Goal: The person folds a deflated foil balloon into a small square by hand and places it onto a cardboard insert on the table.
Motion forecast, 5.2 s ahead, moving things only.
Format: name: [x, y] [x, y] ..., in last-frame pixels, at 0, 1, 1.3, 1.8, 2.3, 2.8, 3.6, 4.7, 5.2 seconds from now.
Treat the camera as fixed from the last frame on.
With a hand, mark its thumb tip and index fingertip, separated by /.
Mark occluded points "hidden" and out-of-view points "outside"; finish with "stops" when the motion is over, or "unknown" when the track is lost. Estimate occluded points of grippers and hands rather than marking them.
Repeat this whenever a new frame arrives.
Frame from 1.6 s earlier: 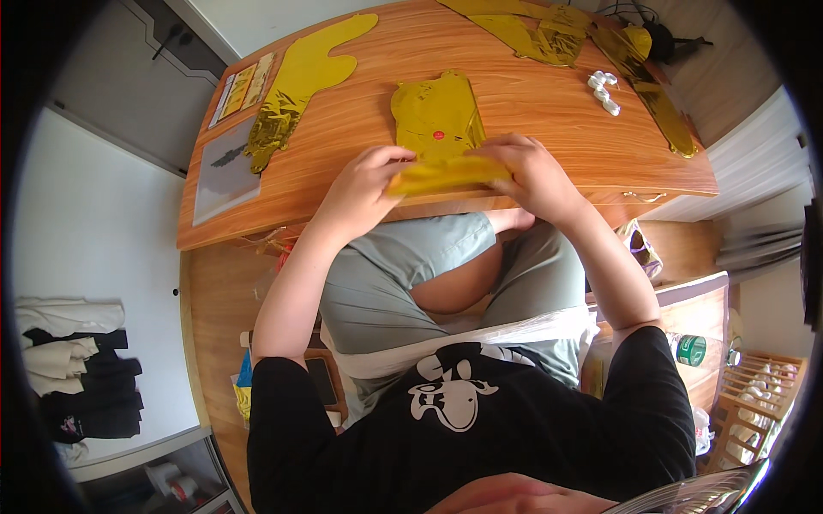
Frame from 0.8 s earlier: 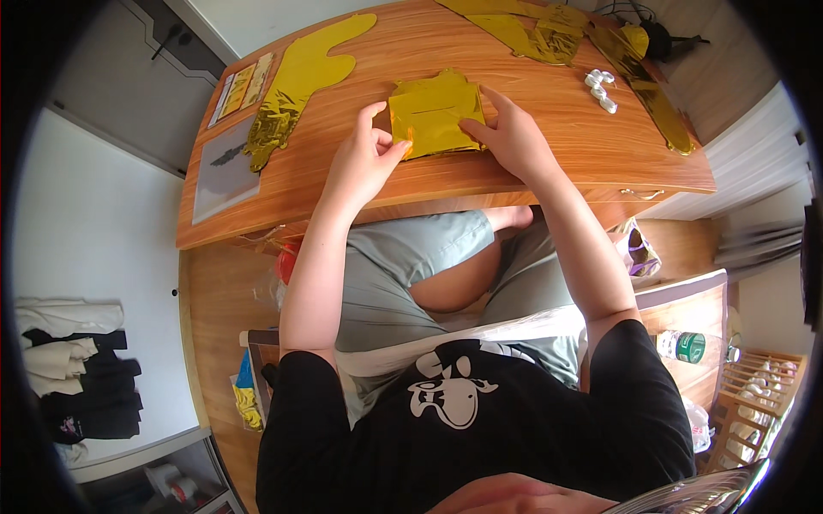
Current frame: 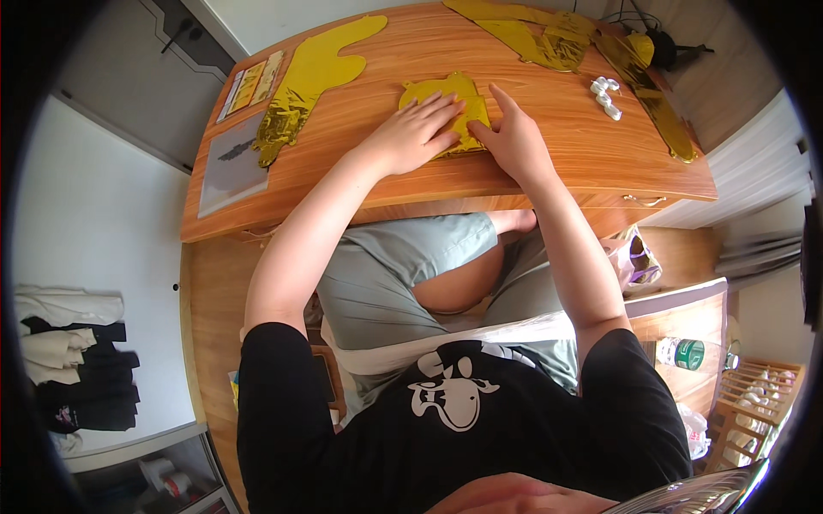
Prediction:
left hand: [458, 136]/[460, 100] [456, 153]/[460, 106] [457, 153]/[459, 106] [460, 153]/[453, 102] [410, 165]/[402, 106] [408, 167]/[399, 98] unknown
right hand: [471, 126]/[497, 87] [496, 148]/[502, 109] [495, 119]/[494, 91] [478, 158]/[465, 99] [475, 159]/[466, 96] [473, 153]/[461, 93] unknown

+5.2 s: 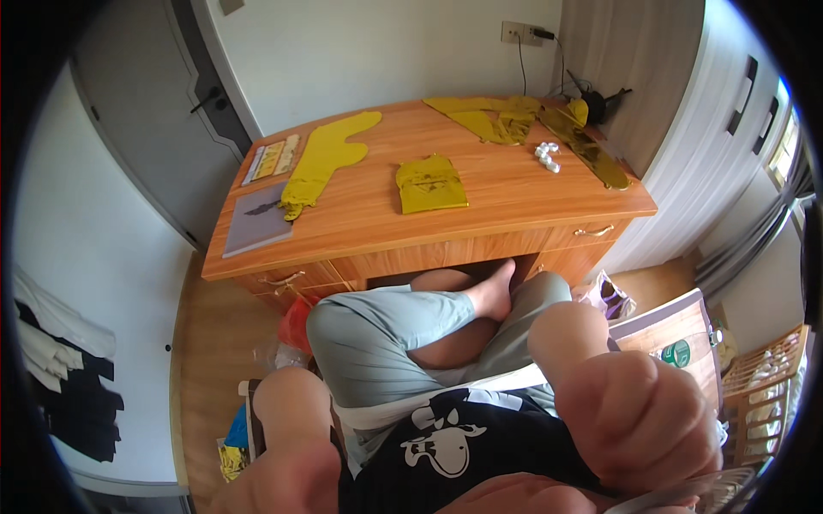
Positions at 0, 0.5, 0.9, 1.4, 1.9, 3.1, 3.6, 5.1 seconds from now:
left hand: [328, 510]/[296, 509] [416, 378]/[394, 398] [453, 242]/[460, 218] [451, 203]/[437, 173] [446, 196]/[434, 165] [445, 196]/[432, 168] [445, 197]/[428, 174] unknown
right hand: outside/[620, 494] [607, 430]/[620, 446] [486, 222]/[485, 209] [462, 216]/[472, 209] [459, 209]/[467, 205] [461, 212]/[467, 212] [462, 213]/[467, 210] [471, 227]/[469, 213]

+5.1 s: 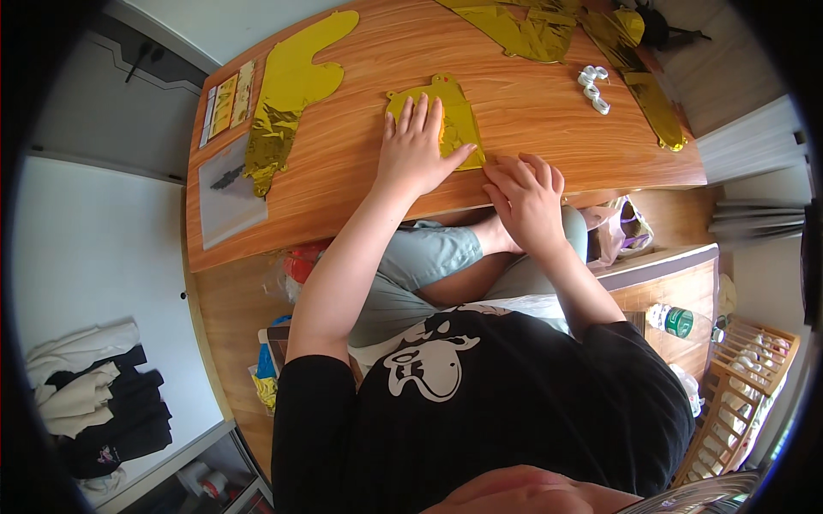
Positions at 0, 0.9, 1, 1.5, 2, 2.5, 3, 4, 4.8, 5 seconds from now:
folded gold foil balloon: [440, 123] [438, 128] [440, 128] [435, 124] [435, 125] [439, 128] [434, 127] [430, 130] [428, 177] [444, 185]
right hand: [492, 187]/[491, 167] [492, 185]/[483, 160] [492, 184]/[482, 160] [495, 199]/[487, 169] [496, 191]/[488, 166] [495, 174]/[491, 165] [474, 148]/[462, 113] [472, 175]/[449, 114] [476, 207]/[456, 171] [485, 195]/[472, 183]

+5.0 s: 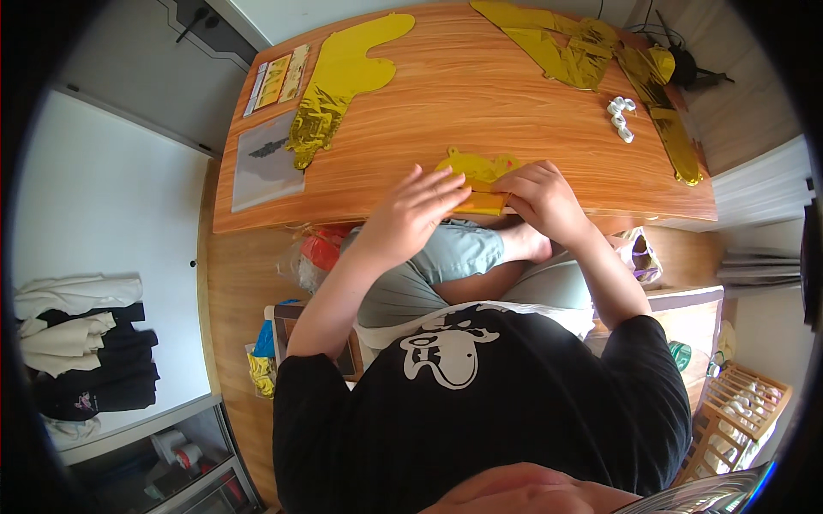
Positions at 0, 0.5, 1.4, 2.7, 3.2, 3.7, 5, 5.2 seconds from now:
folded gold foil balloon: [477, 184] [476, 167] [486, 170] [485, 169] [484, 173] stops
left hand: [447, 209]/[467, 189] [459, 130]/[452, 110] [491, 152]/[494, 119] [491, 150]/[495, 121] [493, 151]/[494, 120] [491, 150]/[496, 122] [489, 140]/[502, 124] [491, 143]/[503, 124]
right hand: [512, 200]/[502, 187] [504, 156]/[509, 121] [515, 142]/[503, 129] [509, 146]/[496, 136] [513, 150]/[500, 139] [511, 154]/[504, 145] [517, 162]/[501, 154] [520, 164]/[503, 154]

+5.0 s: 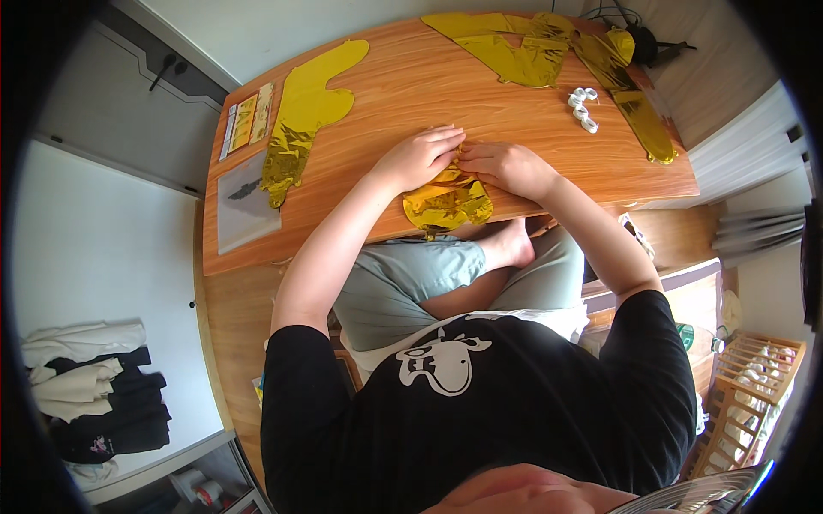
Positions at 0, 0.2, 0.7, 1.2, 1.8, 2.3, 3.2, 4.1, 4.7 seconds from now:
left hand: [452, 155]/[463, 136] [454, 157]/[464, 136] [455, 174]/[465, 136] [457, 198]/[463, 133] [453, 174]/[460, 127] [432, 190]/[445, 150] [433, 184]/[443, 152] [432, 190]/[427, 155] [438, 194]/[441, 160]
right hand: [481, 172]/[465, 167] [484, 173]/[466, 166] [489, 190]/[469, 180] [491, 200]/[474, 188] [475, 192]/[468, 183] [460, 182]/[457, 175] [455, 178]/[456, 163] [463, 194]/[453, 182] [466, 196]/[453, 184]

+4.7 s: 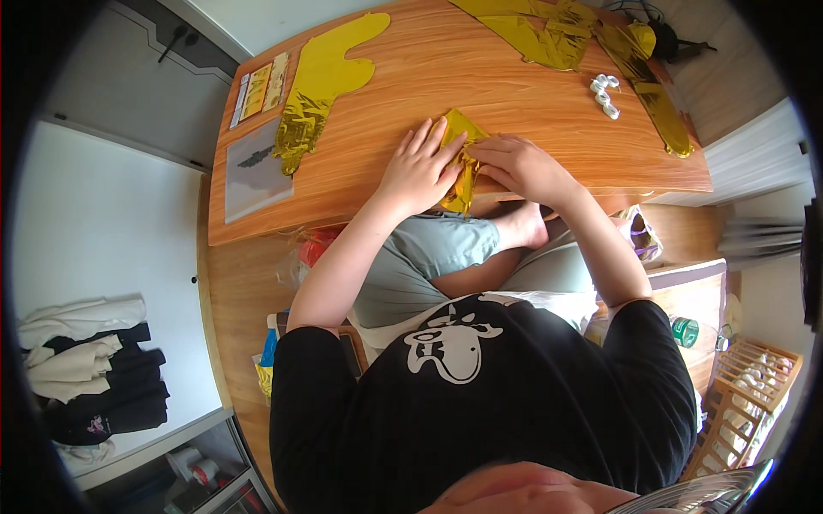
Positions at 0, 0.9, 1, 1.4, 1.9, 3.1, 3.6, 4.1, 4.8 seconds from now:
left hand: [458, 167]/[463, 133] [466, 156]/[486, 131] [465, 158]/[485, 133] [467, 159]/[488, 137] [460, 159]/[487, 135] [471, 202]/[470, 153] [474, 208]/[467, 152] [475, 209]/[464, 153] [475, 215]/[469, 159]
right hand: [487, 170]/[475, 157] [492, 171]/[486, 161] [495, 176]/[486, 161] [494, 206]/[481, 182] [480, 185]/[475, 175] [465, 133]/[470, 131] [473, 137]/[475, 130] [481, 148]/[485, 128] [480, 145]/[487, 121]

